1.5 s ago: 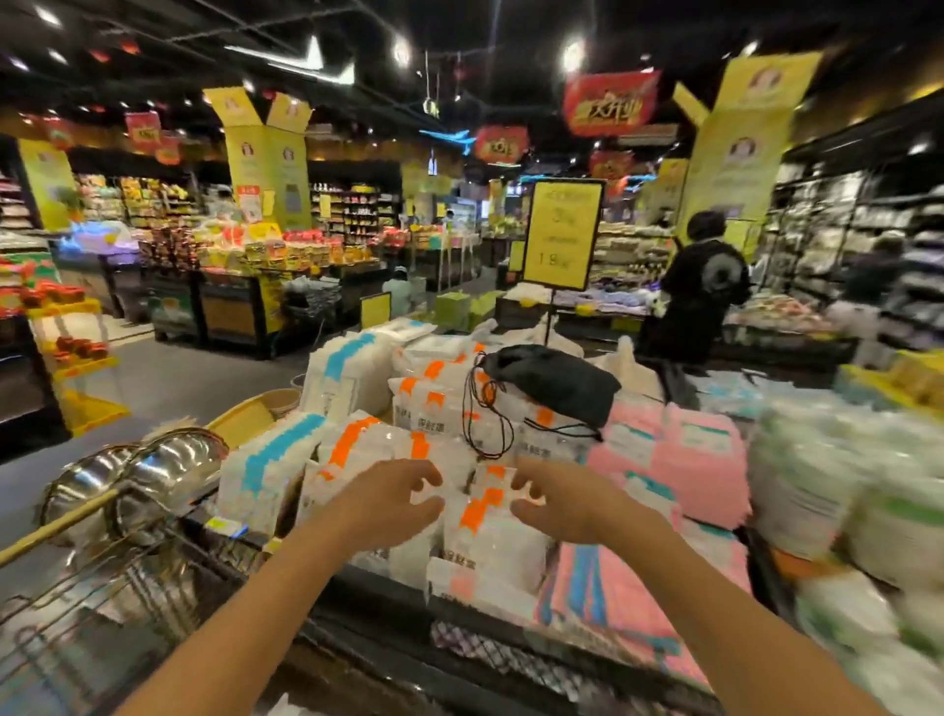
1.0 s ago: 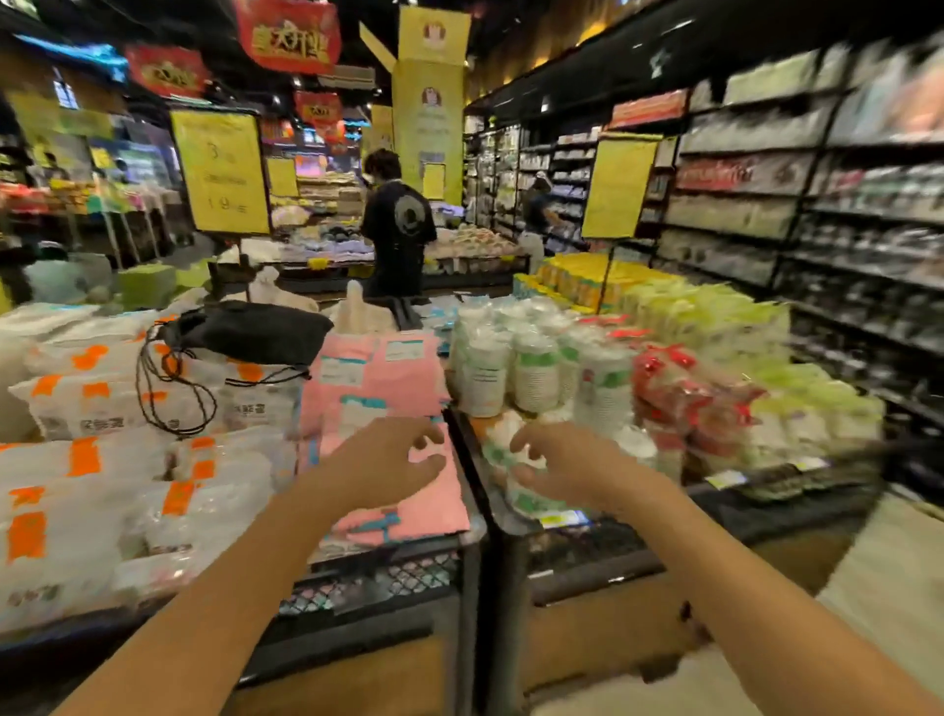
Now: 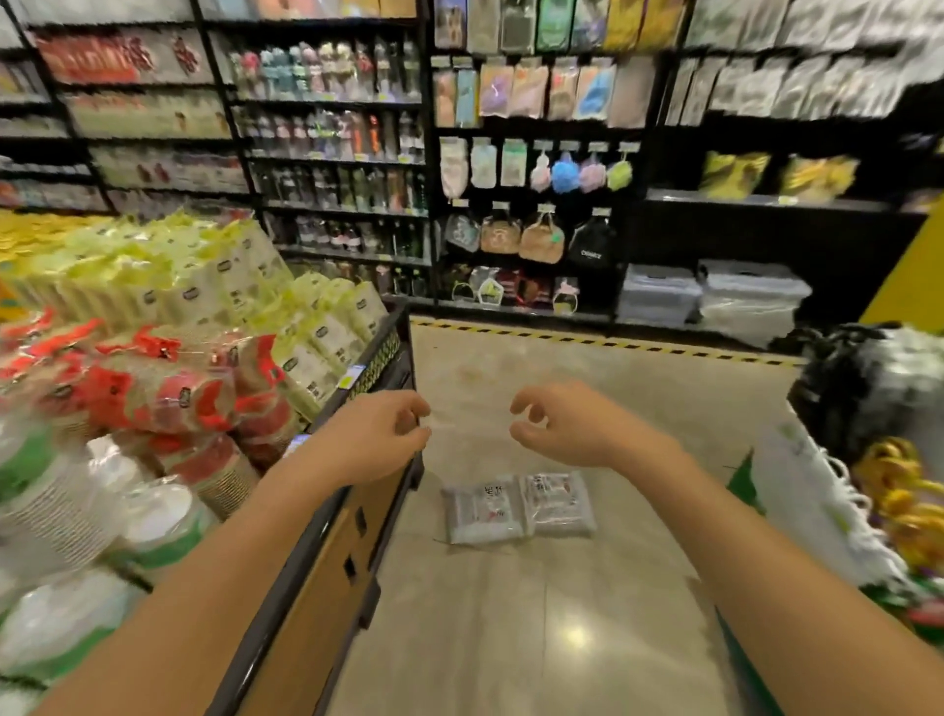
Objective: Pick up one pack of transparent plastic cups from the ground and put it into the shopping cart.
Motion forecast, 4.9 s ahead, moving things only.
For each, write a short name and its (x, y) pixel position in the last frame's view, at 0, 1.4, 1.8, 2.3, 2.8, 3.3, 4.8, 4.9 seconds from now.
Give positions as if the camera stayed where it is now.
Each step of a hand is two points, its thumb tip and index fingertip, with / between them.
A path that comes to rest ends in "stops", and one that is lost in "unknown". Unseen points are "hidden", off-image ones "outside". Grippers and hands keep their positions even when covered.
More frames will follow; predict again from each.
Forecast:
pack of transparent plastic cups: (484, 512) (484, 512) (482, 507) (480, 512) (486, 367) (464, 224) (90, 611) outside
left hand: (432, 424)/(433, 410) (468, 382)/(465, 375) (461, 485)/(455, 469) (464, 487)/(456, 476) (467, 338)/(457, 326) (440, 187)/(423, 180) (19, 689)/outside unknown
right hand: (507, 425)/(510, 409) (508, 380)/(510, 380) (501, 474)/(502, 466) (497, 481)/(498, 469) (507, 333)/(508, 322) (495, 190)/(492, 174) (121, 415)/outside (63, 496)/outside

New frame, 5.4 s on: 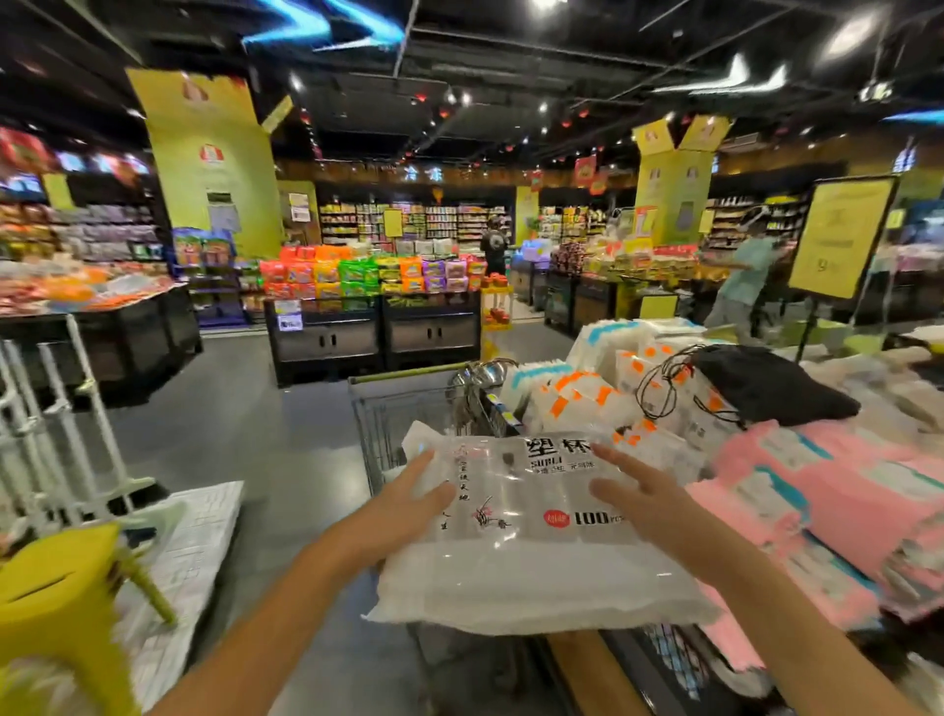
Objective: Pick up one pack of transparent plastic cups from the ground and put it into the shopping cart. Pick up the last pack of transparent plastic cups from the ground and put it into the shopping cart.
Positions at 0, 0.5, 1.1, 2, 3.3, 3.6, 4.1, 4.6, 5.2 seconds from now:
pack of transparent plastic cups: (528, 524) (488, 430) (439, 390) (431, 457) (399, 392) hidden hidden hidden hidden
left hand: (454, 484)/(435, 446) (431, 407)/(412, 386) (401, 373)/(390, 359) (411, 455)/(400, 444) (307, 379)/(297, 378) (194, 422)/(170, 421) outside unknown
right hand: (592, 482)/(588, 444) (526, 394)/(521, 373) (465, 367)/(465, 352) (451, 447)/(450, 437) (348, 373)/(339, 372) (245, 404)/(231, 406) outside unknown

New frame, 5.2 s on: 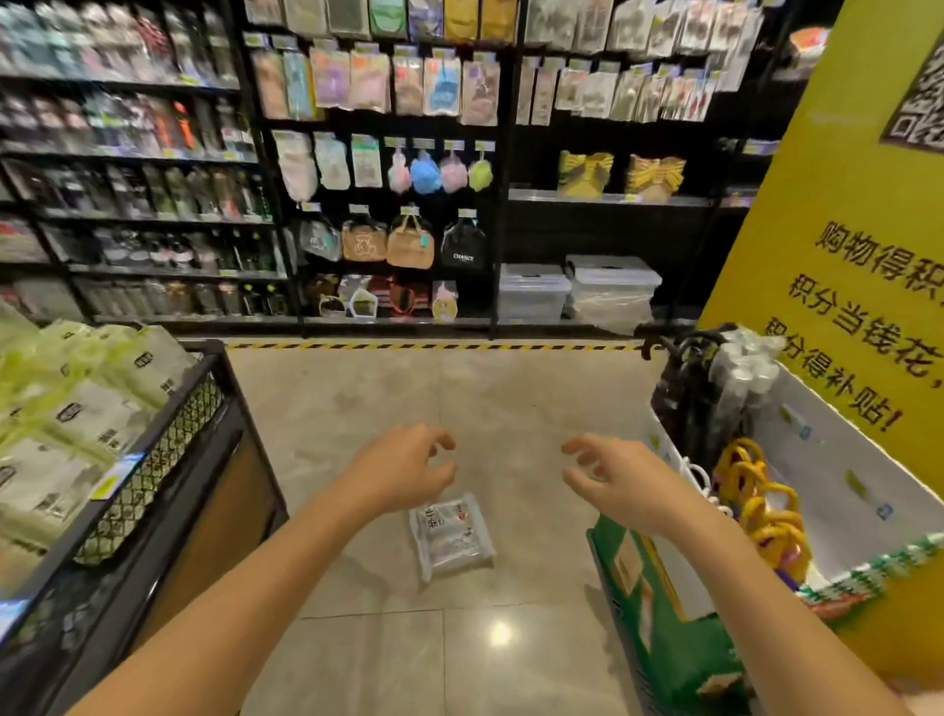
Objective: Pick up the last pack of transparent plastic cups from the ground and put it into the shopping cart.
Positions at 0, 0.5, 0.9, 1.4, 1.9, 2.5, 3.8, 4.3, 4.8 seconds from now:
pack of transparent plastic cups: (450, 536) (450, 536) (450, 536) (450, 536) (450, 536) (448, 548) (564, 398) (670, 350) (635, 533)
left hand: (458, 457)/(456, 439) (481, 374)/(478, 369) (460, 336)/(462, 332) (452, 314)/(459, 314) (465, 359)/(476, 360) (447, 484)/(459, 479) (540, 315)/(559, 300) (593, 220)/(636, 206) (558, 269)/(633, 277)
right hand: (560, 465)/(559, 446) (548, 373)/(547, 366) (514, 342)/(518, 339) (497, 336)/(509, 338) (496, 392)/(507, 397) (459, 517)/(477, 515) (578, 344)/(604, 332) (642, 263)/(696, 253) (531, 361)/(588, 380)

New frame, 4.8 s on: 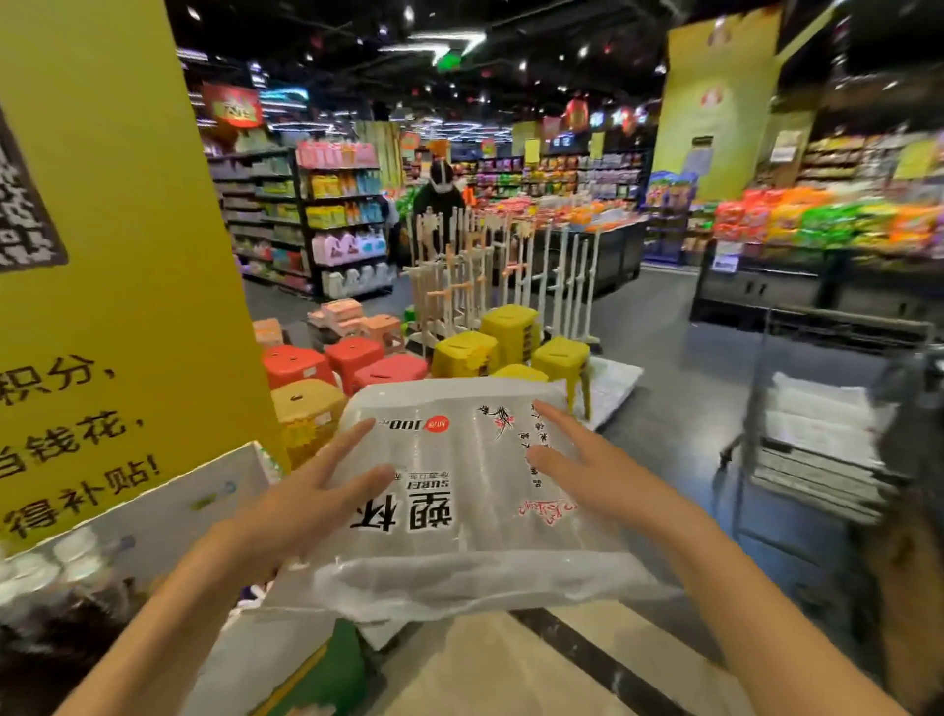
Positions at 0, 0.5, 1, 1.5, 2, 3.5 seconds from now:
pack of transparent plastic cups: (465, 495) (734, 476) (825, 455) (834, 409) (862, 384) (821, 457)
left hand: (393, 461)/(376, 409) (749, 415)/(701, 375) (845, 376)/(806, 354) (827, 332)/(816, 318) (863, 316)/(849, 302) (819, 402)/(804, 395)
right hand: (521, 444)/(523, 397) (865, 438)/(862, 393) outside (924, 354)/(937, 337) (940, 336)/outside (864, 416)/(870, 406)

